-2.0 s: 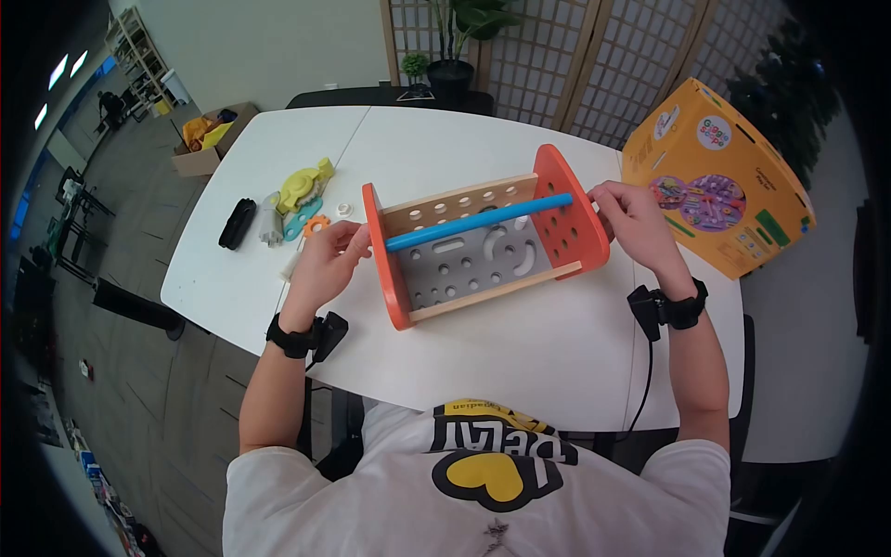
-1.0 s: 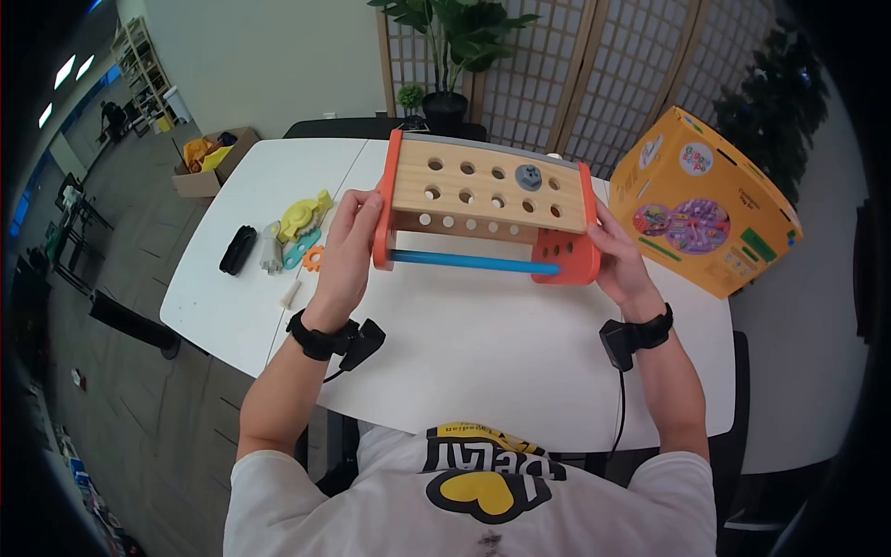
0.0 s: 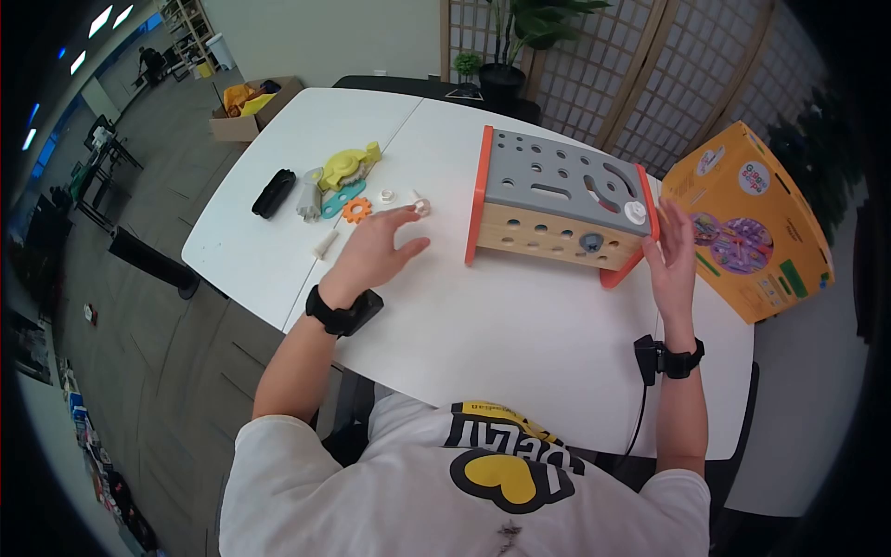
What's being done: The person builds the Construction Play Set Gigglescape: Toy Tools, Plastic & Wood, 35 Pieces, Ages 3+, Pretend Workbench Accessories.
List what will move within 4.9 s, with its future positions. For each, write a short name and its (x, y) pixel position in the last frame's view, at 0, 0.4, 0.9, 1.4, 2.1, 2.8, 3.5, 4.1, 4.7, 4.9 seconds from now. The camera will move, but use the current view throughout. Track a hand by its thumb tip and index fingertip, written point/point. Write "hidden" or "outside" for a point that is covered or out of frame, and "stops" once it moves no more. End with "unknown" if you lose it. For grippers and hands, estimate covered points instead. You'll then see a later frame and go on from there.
orange toy gear: (358, 210) (358, 210) (356, 197) (355, 183) (416, 216) (533, 258) (542, 247) (545, 237) (552, 227) (541, 225)
white toy peg: (326, 245) (326, 245) (326, 241) (335, 203) (417, 215) (531, 260) (543, 252) (540, 243) stops
left hand: (423, 242)/(415, 215) (327, 246)/(319, 227) (321, 261)/(319, 236) (335, 227)/(334, 203) (425, 237)/(416, 200) (518, 271)/(533, 244) (537, 266)/(558, 195) (540, 256)/(564, 196) (543, 248)/(560, 197) (507, 208)/(506, 180)
right hand: (645, 240)/(669, 197) (438, 244)/(431, 223) (359, 225)/(357, 205) (354, 189)/(361, 178) (428, 234)/(434, 185) (523, 271)/(543, 264) (536, 257)/(550, 255) (541, 255)/(542, 240) (584, 263)/(582, 250) (633, 225)/(634, 201)

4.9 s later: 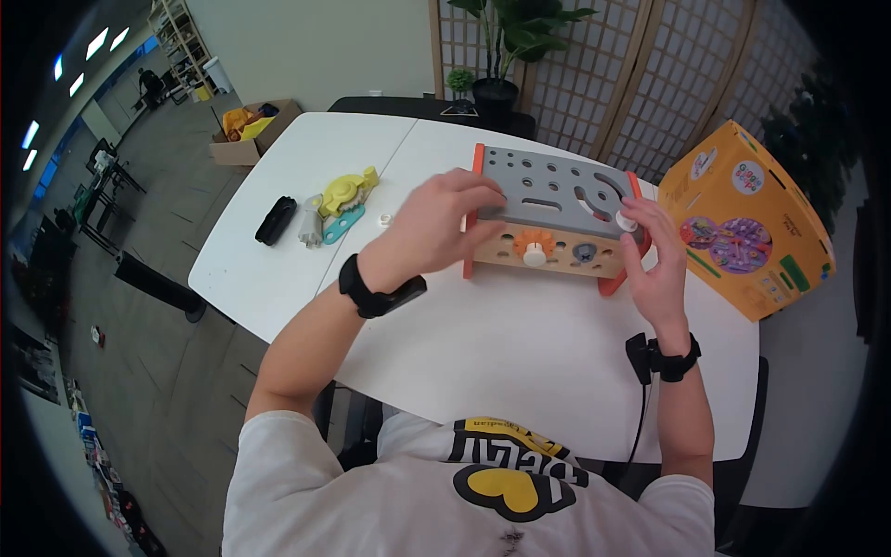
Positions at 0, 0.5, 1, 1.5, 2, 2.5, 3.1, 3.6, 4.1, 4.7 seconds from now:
wooden toy workbench with red ends: (555, 216) (553, 216) (552, 227) (551, 233) (552, 232) (554, 237) (569, 237) (570, 237) (572, 235) (579, 234)
orange toy gear: (535, 245) (535, 245) (538, 263) (537, 272) (536, 272) (551, 276) (587, 268) stops
white toy peg: (535, 256) (535, 256) (539, 276) (539, 283) (538, 282) (556, 285) (595, 277) stops
yellow toy circular saw: (341, 195) (342, 194) (360, 128) (498, 137) (501, 161) (525, 168) (575, 169) stops
white toy bolt: (419, 228) (419, 228) (419, 228) (419, 228) (419, 228) (419, 228) (429, 219) (477, 220) (482, 217) (496, 210)
left hand: (499, 230)/(497, 202) (325, 218)/(313, 194) (338, 161)/(334, 136) (486, 141)/(485, 102) (481, 162)/(480, 132) (433, 183)/(439, 168) (435, 230)/(439, 220) (474, 238)/(481, 216) (483, 231)/(483, 211) (507, 259)/(505, 184)
right hand: (626, 238)/(625, 214) (607, 228)/(611, 203) (610, 238)/(608, 210) (609, 242)/(607, 212) (608, 243)/(607, 213) (624, 234)/(614, 213) (653, 219)/(636, 203) (655, 220)/(638, 204) (655, 219)/(639, 202) (658, 233)/(662, 198)

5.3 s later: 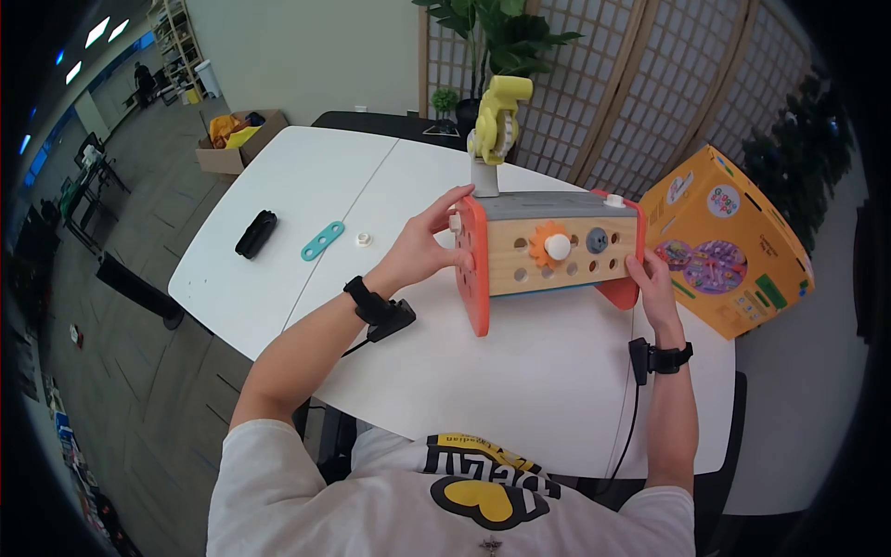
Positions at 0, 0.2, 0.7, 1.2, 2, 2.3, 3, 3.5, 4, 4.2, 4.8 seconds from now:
wooden toy workbench with red ends: (548, 251) (540, 245) (529, 270) stops
orange toy gear: (548, 245) (530, 215) (507, 221) stops
white toy peg: (557, 246) (536, 207) (509, 210) stops
yellow toy circular saw: (494, 128) (480, 126) (464, 176) stops
white toy bolt: (455, 221) (450, 231) (440, 253) (431, 271) hidden hidden (448, 270) stops
white toy nut: (363, 240) (363, 240) (363, 240) (370, 232) (446, 238) (479, 264) (469, 276) (460, 274) stops
left hand: (480, 267)/(471, 187) (457, 211)/(456, 186) (437, 214)/(436, 237) (367, 241)/(368, 234) (441, 248)/(431, 236) (470, 285)/(467, 267) (426, 264)/(427, 260) (422, 272)/(426, 263) stops
right hand: (628, 257)/(619, 246) (625, 267)/(618, 237) (621, 256)/(602, 241) (628, 261)/(624, 241) (496, 281)/(485, 250) (487, 273)/(479, 245) (471, 280)/(472, 272) (462, 272)/(464, 267) (462, 282)/(464, 277) (462, 276)/(464, 271) (464, 283)/(464, 270)

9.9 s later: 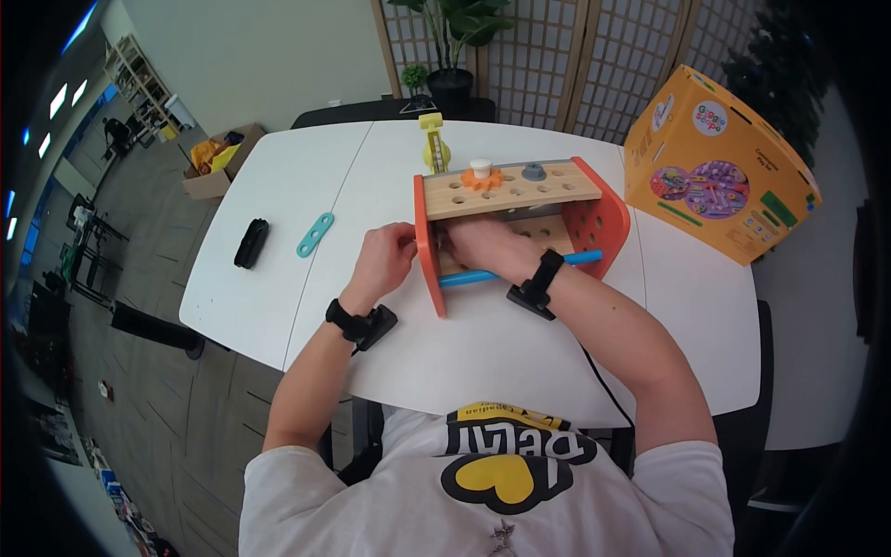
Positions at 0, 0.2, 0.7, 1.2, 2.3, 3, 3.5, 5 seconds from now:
wooden toy workbench with red ends: (518, 226) (518, 226) (518, 226) (518, 226) (518, 226) (504, 186) stops
orange toy gear: (482, 180) (482, 180) (482, 180) (482, 180) (482, 180) (480, 159) (487, 216) (483, 217)
white toy peg: (480, 168) (480, 168) (480, 168) (480, 168) (480, 168) (482, 150) (489, 225) (485, 226)
yellow toy circular saw: (436, 145) (436, 145) (436, 145) (436, 145) (436, 145) (424, 81) (443, 112) (436, 109)
white toy bolt: hidden hidden hidden hidden (435, 236) (418, 189) (406, 157) hidden
teal three-hole strip: (315, 234) (315, 234) (315, 234) (315, 234) (315, 234) (315, 234) (315, 234) (438, 175)
left hand: (413, 245)/(419, 236) (413, 245)/(420, 236) (414, 246)/(419, 236) (414, 245)/(420, 235) (347, 217)/(336, 219) (420, 188)/(418, 178) (418, 222)/(421, 181) (407, 183)/(413, 154)
right hand: (453, 244)/(447, 233) (453, 246)/(446, 234) (445, 251)/(441, 238) (451, 247)/(447, 239) (553, 190)/(555, 180) (597, 167)/(582, 153) (585, 226)/(593, 160) (585, 204)/(592, 156)

